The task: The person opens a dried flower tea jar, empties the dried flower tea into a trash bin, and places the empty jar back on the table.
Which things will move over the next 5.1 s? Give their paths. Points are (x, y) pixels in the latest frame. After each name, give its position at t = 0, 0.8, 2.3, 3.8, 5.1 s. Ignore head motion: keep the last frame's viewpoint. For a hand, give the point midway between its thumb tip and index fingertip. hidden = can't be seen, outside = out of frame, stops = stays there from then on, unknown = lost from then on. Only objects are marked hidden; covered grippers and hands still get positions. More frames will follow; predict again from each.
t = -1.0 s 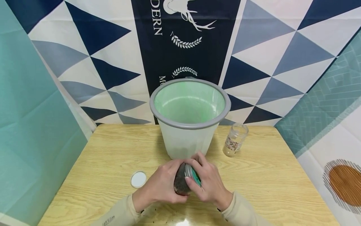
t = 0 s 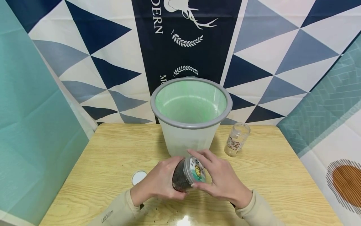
right hand: (195, 167) (198, 170) (197, 170) (199, 174) (199, 169)

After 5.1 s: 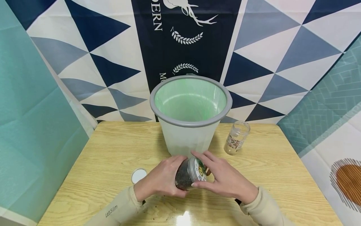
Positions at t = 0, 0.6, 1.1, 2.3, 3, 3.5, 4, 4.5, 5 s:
round jar lid with colorful label and white liner: (198, 171) (199, 172) (199, 174) (213, 169) (234, 167) (229, 175) (228, 179) stops
right hand: (198, 168) (198, 169) (198, 174) (215, 167) (235, 167) (230, 173) (229, 175) (230, 178) (228, 173)

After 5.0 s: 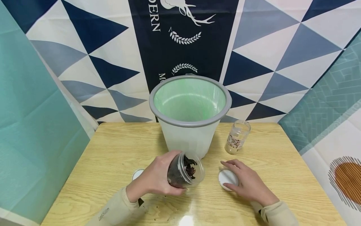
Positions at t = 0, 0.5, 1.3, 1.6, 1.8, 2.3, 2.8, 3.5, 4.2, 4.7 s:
clear plastic tea jar: (184, 171) (172, 148) (163, 98) (165, 81) (164, 75) (167, 75) (168, 78) (169, 79) stops
dark dried flower tea: (183, 171) (172, 147) (162, 100) (162, 84) (161, 77) (165, 78) (170, 84) (169, 85) stops
left hand: (192, 173) (182, 150) (173, 102) (172, 85) (171, 79) (172, 76) (173, 77) (173, 78) (174, 77) (174, 74)
right hand: (228, 173) (230, 133) (203, 126) stops

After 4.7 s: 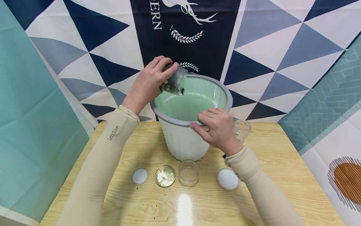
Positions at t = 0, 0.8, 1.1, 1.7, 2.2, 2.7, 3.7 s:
left hand: (176, 73) (174, 71) (176, 70) (178, 69) (179, 70) (179, 70) (185, 65)

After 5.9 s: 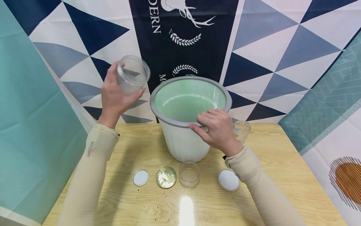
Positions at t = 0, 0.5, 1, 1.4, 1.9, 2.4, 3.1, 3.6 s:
clear plastic tea jar: (132, 76) (123, 111) (130, 127) (132, 133) (134, 137) (135, 144) (136, 148) (135, 148)
left hand: (138, 75) (131, 110) (138, 128) (139, 135) (141, 139) (143, 143) (143, 149) (143, 151)
right hand: (204, 127) (203, 127) (203, 127) (203, 127) (198, 123) (151, 151) (146, 161) (145, 157)

